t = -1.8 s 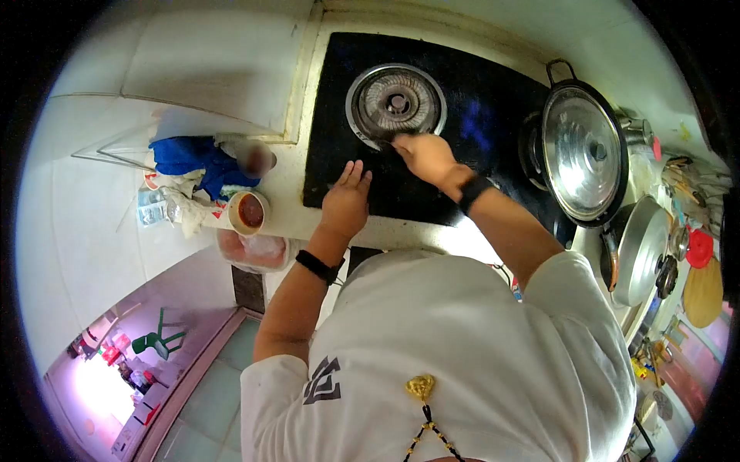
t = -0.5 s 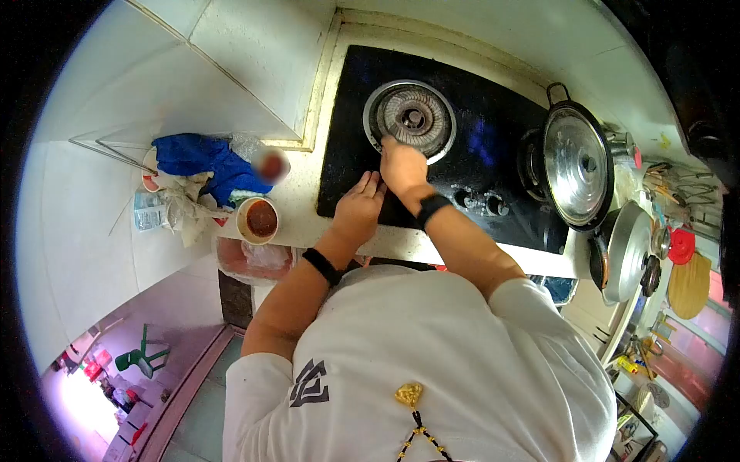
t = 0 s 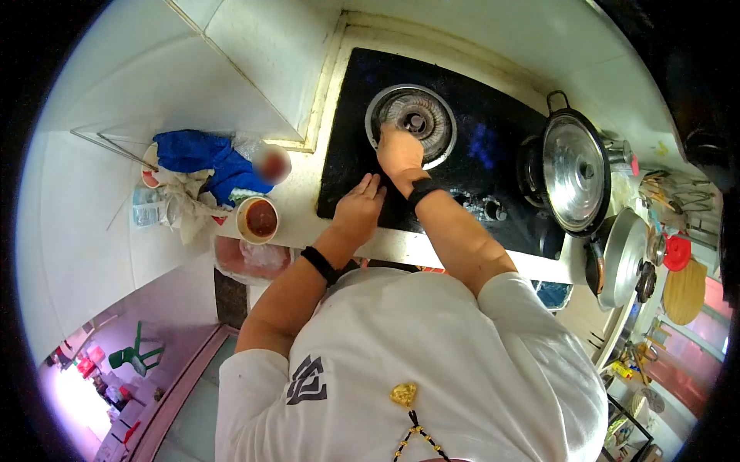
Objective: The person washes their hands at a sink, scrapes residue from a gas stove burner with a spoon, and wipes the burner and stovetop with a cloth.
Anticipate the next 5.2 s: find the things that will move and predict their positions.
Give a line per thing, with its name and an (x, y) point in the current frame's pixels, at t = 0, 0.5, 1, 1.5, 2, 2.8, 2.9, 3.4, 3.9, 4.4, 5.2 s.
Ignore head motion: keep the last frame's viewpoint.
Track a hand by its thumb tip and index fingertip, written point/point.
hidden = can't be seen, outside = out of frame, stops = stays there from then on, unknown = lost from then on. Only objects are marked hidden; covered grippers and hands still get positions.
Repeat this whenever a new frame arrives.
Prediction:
metal spoon: (384, 126) (455, 110) (440, 97) (421, 87) (420, 82) (381, 94) (389, 91) (404, 83) (456, 114) (450, 110) (441, 94)
right hand: (386, 138)/(387, 135) (463, 116)/(463, 114) (446, 99)/(445, 96) (426, 87)/(424, 85) (421, 80)/(421, 80) (395, 86)/(395, 85) (397, 82)/(397, 84) (407, 84)/(408, 85) (459, 114)/(456, 111) (458, 118)/(460, 117) (444, 95)/(444, 94)

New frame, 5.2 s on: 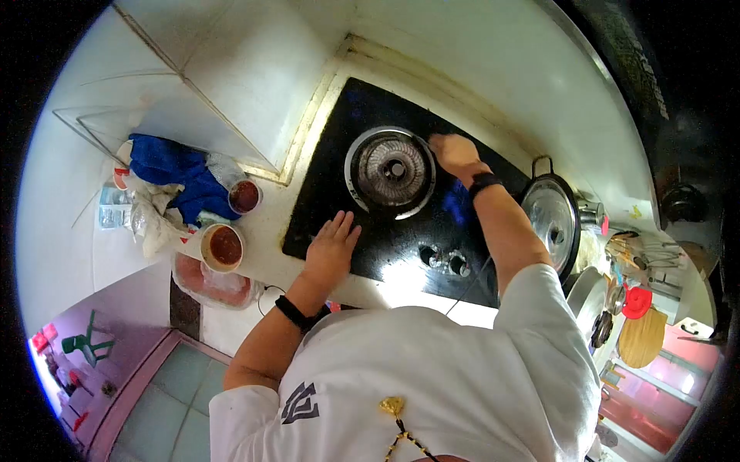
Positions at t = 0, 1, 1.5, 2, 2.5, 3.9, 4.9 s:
metal spoon: (428, 143) (431, 157) (435, 180) (416, 208) (417, 209) (359, 165) (374, 203)
left hand: (344, 249)/(356, 226) (345, 251)/(360, 225) (343, 253)/(359, 227) (344, 247)/(359, 228) (344, 248)/(358, 231) (334, 259)/(349, 239) (328, 260)/(346, 242)
right hand: (431, 145)/(430, 144) (446, 168)/(433, 153) (443, 192)/(434, 184) (427, 215)/(422, 210) (418, 215)/(416, 208) (362, 180)/(360, 166) (383, 209)/(377, 200)

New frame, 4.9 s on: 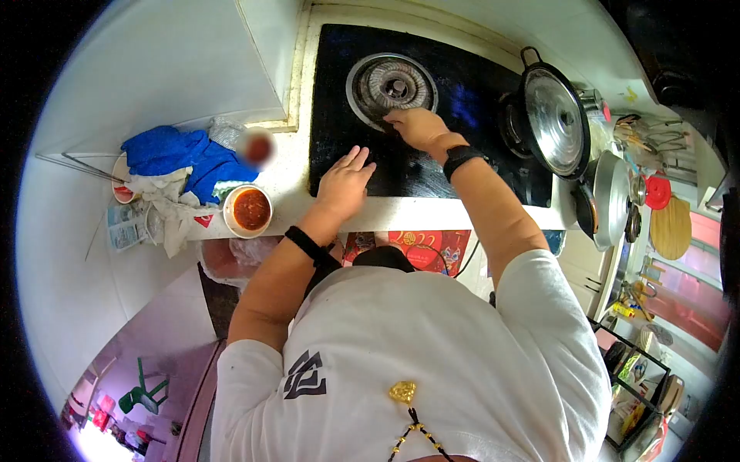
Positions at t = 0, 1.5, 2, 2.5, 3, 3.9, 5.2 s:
metal spoon: (387, 121) (420, 128) (417, 139) (427, 138) (424, 141) (446, 136) (375, 193)
left hand: (359, 188)/(372, 165) (376, 184)/(381, 159) (383, 148)/(382, 133) (396, 152)/(400, 138) (391, 159)/(393, 142) (389, 157)/(393, 133) (387, 198)/(397, 203)
right hand: (397, 123)/(389, 118) (433, 130)/(425, 124) (430, 146)/(419, 138) (438, 146)/(432, 137) (440, 150)/(428, 139) (454, 149)/(450, 137) (386, 213)/(391, 207)

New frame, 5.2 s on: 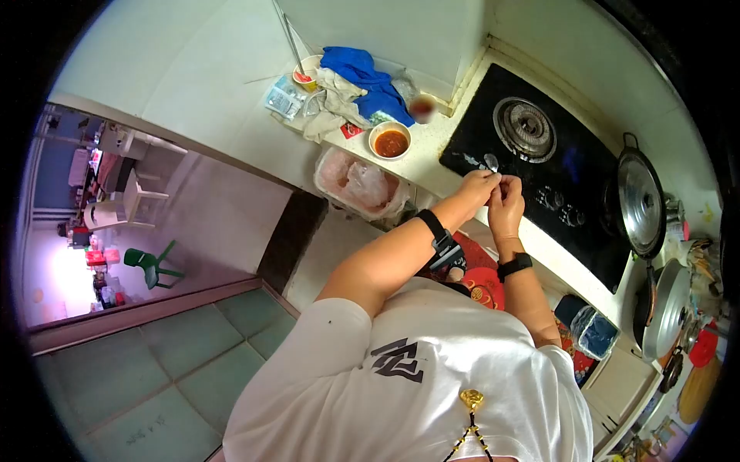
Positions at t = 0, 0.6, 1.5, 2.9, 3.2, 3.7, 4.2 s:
metal spoon: (493, 165) (502, 163) (516, 154) hidden (495, 142) (490, 161) (459, 142)
gray mesh cleaning cloth: (406, 89) (406, 89) (406, 89) (445, 58) (523, 133) (497, 198) (529, 92)
left hand: (499, 174)/(504, 185) (504, 172)/(506, 183) (517, 156)/(520, 163) (470, 162)/(468, 169) (492, 137)/(504, 157) (497, 175)/(496, 176) (469, 154)/(468, 155)
right hand: (495, 182)/(500, 180) (501, 190)/(503, 191) (537, 150)/(539, 153) (487, 51)/(480, 44) (542, 123)/(536, 114) (506, 184)/(509, 170) (534, 82)/(540, 76)

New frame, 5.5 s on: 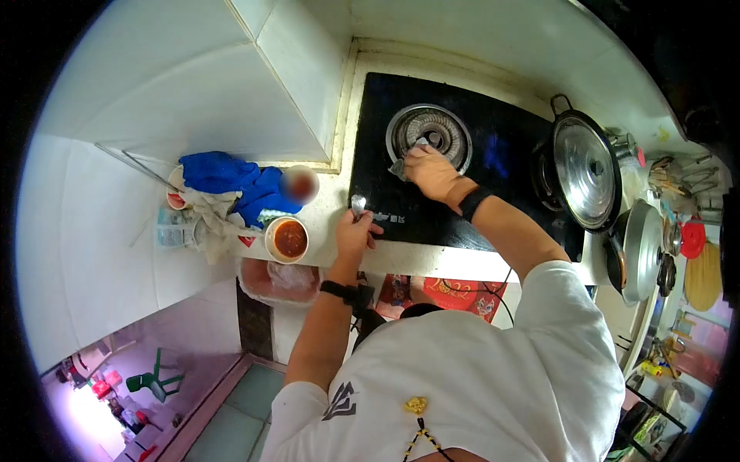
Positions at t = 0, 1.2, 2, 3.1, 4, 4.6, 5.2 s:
metal spoon: (357, 208) (372, 197) (383, 192) stops
gray mesh cleaning cloth: (407, 161) (392, 116) (451, 112) (430, 180) (432, 184) (405, 156) (450, 172)
left hand: (369, 211)/(370, 213) (383, 203)/(383, 207) (392, 199)/(393, 202) stops
right hand: (411, 172)/(408, 170) (403, 124)/(403, 124) (468, 129)/(456, 120) (438, 176)/(435, 178) (421, 192)/(428, 193) (408, 182)/(404, 174) (465, 178)/(459, 172)

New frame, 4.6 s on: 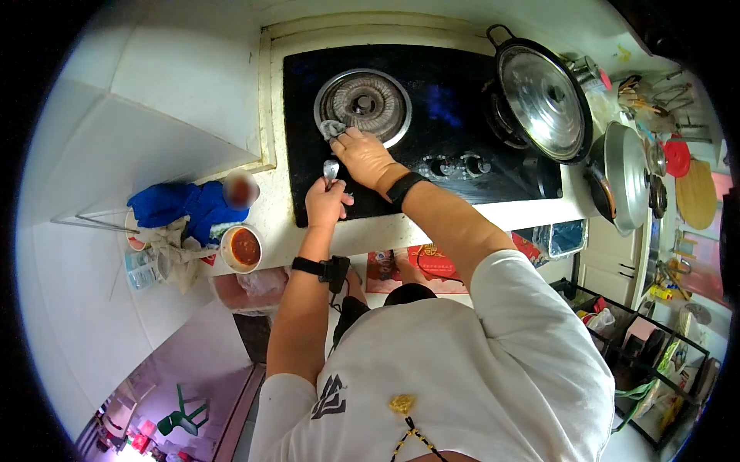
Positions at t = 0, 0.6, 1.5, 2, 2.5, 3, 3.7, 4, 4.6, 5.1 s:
metal spoon: (331, 173) (327, 174) (328, 173) (312, 157) hidden hidden hidden hidden hidden hidden
gray mesh cleaning cloth: (333, 131) (388, 134) (391, 134) (348, 168) (369, 154) (378, 174) (417, 204) (445, 213) (517, 214) (561, 213)
left hand: (342, 180)/(342, 185) (339, 180)/(339, 184) (342, 181)/(342, 183) (344, 171)/(336, 169) (346, 169)/(347, 155) (365, 196)/(366, 178) (423, 215)/(409, 210) (446, 219)/(436, 217) (517, 219)/(511, 216) (562, 218)/(558, 215)
right hand: (345, 156)/(338, 149) (408, 136)/(399, 131) (410, 141)/(405, 132) (397, 159)/(387, 156) (395, 150)/(391, 146) (403, 166)/(389, 162) (430, 199)/(416, 196) (456, 209)/(444, 206) (521, 213)/(517, 211) (564, 211)/(562, 210)

